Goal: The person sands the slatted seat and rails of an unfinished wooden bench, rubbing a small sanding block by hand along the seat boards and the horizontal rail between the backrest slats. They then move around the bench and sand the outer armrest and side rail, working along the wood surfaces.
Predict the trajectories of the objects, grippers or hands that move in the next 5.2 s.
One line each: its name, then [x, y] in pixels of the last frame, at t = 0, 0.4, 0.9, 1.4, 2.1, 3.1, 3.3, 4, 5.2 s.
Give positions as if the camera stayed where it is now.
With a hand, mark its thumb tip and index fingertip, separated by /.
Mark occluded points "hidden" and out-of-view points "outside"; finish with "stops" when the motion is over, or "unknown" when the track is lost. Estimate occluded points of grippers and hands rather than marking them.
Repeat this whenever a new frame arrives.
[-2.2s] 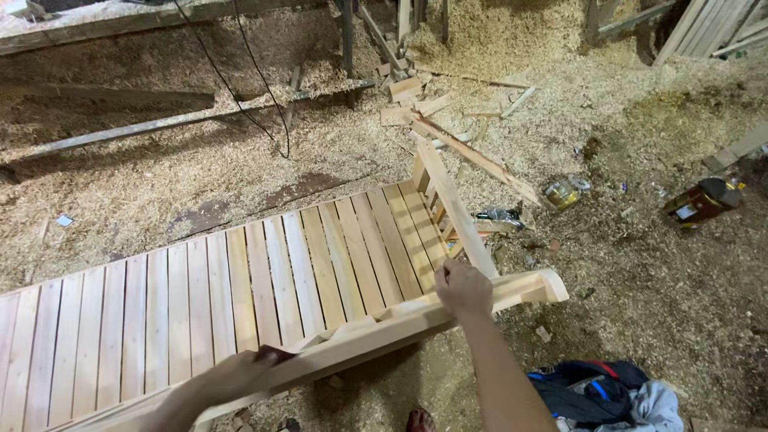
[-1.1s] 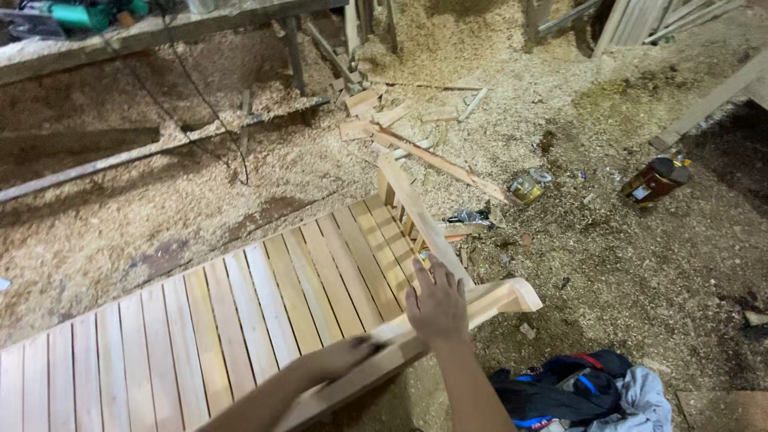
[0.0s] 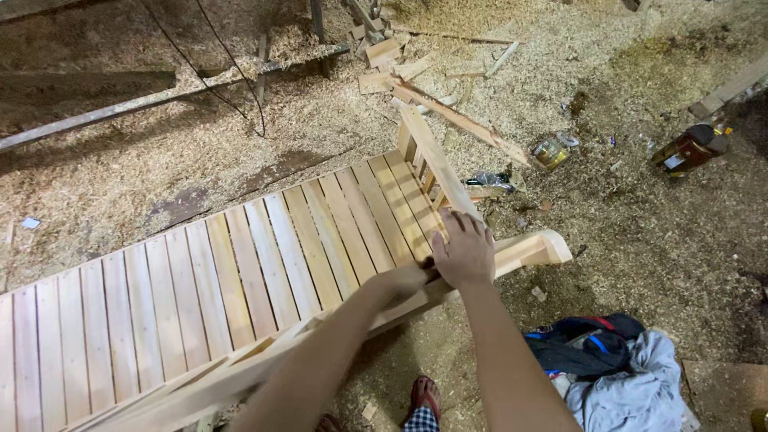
dark red sandpaper with pale backing: [428, 269] [266, 344] [422, 274] [354, 306] [276, 342] [269, 341] [428, 273] [124, 380] [303, 295]
left hand: [447, 276]/[447, 283] [277, 347]/[285, 347] [434, 285]/[434, 293] [356, 312]/[358, 314] [287, 340]/[298, 346] [281, 341]/[293, 336] [433, 279]/[436, 290] [141, 382]/[142, 391] [305, 301]/[300, 315]
right hand: [437, 235]/[446, 209] [430, 230]/[438, 201] [433, 233]/[448, 202] [429, 232]/[440, 203] [431, 236]/[441, 209] [432, 235]/[440, 209] [438, 234]/[445, 221] [369, 237]/[374, 236] [336, 236]/[338, 231]

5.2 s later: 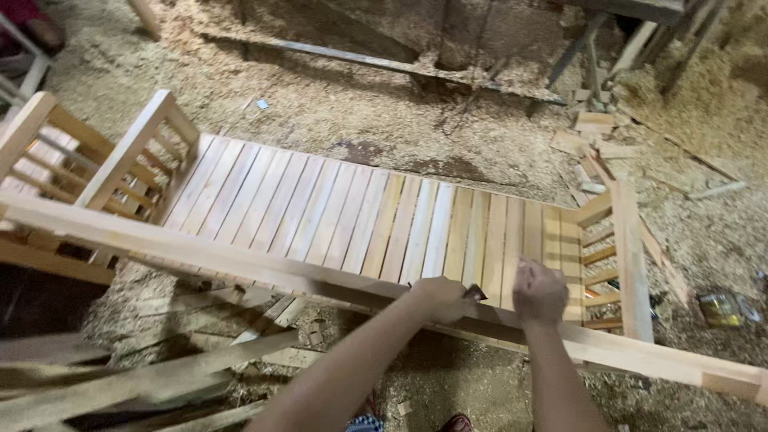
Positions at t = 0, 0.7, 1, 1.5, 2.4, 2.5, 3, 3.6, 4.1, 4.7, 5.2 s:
dark red sandpaper with pale backing: [473, 295] [370, 256] [323, 217] [254, 207] [182, 238] [238, 251] [183, 233] [214, 260] [230, 251] [214, 266] [206, 250]
left hand: [477, 302]/[455, 308] [378, 267]/[379, 269] [281, 198]/[281, 184] [247, 199]/[210, 184] [157, 250]/[131, 246] [144, 251]/[128, 255] [188, 247]/[166, 254] [224, 252]/[201, 300] [206, 258]/[218, 264] [202, 271]/[180, 281] [204, 242]/[189, 247]
right hand: [526, 266]/[523, 262] [444, 232]/[442, 222] [335, 200]/[332, 185] [237, 232]/[239, 168] [179, 219]/[179, 197] [231, 233]/[229, 206] [180, 216]/[175, 192] [201, 226]/[190, 209] [196, 223]/[194, 212] stops

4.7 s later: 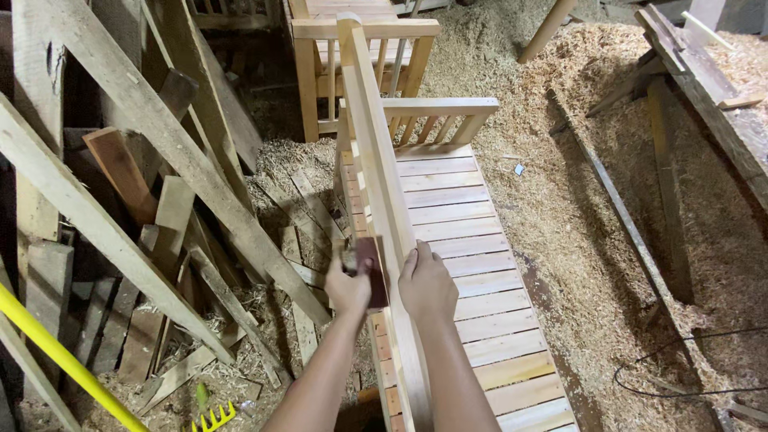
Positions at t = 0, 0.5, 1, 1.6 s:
dark red sandpaper with pale backing: [372, 271] [385, 258] [378, 256] [373, 206]
left hand: [364, 264]/[345, 247] [392, 254]/[380, 240] [391, 247]/[365, 245] [374, 201]/[364, 207]

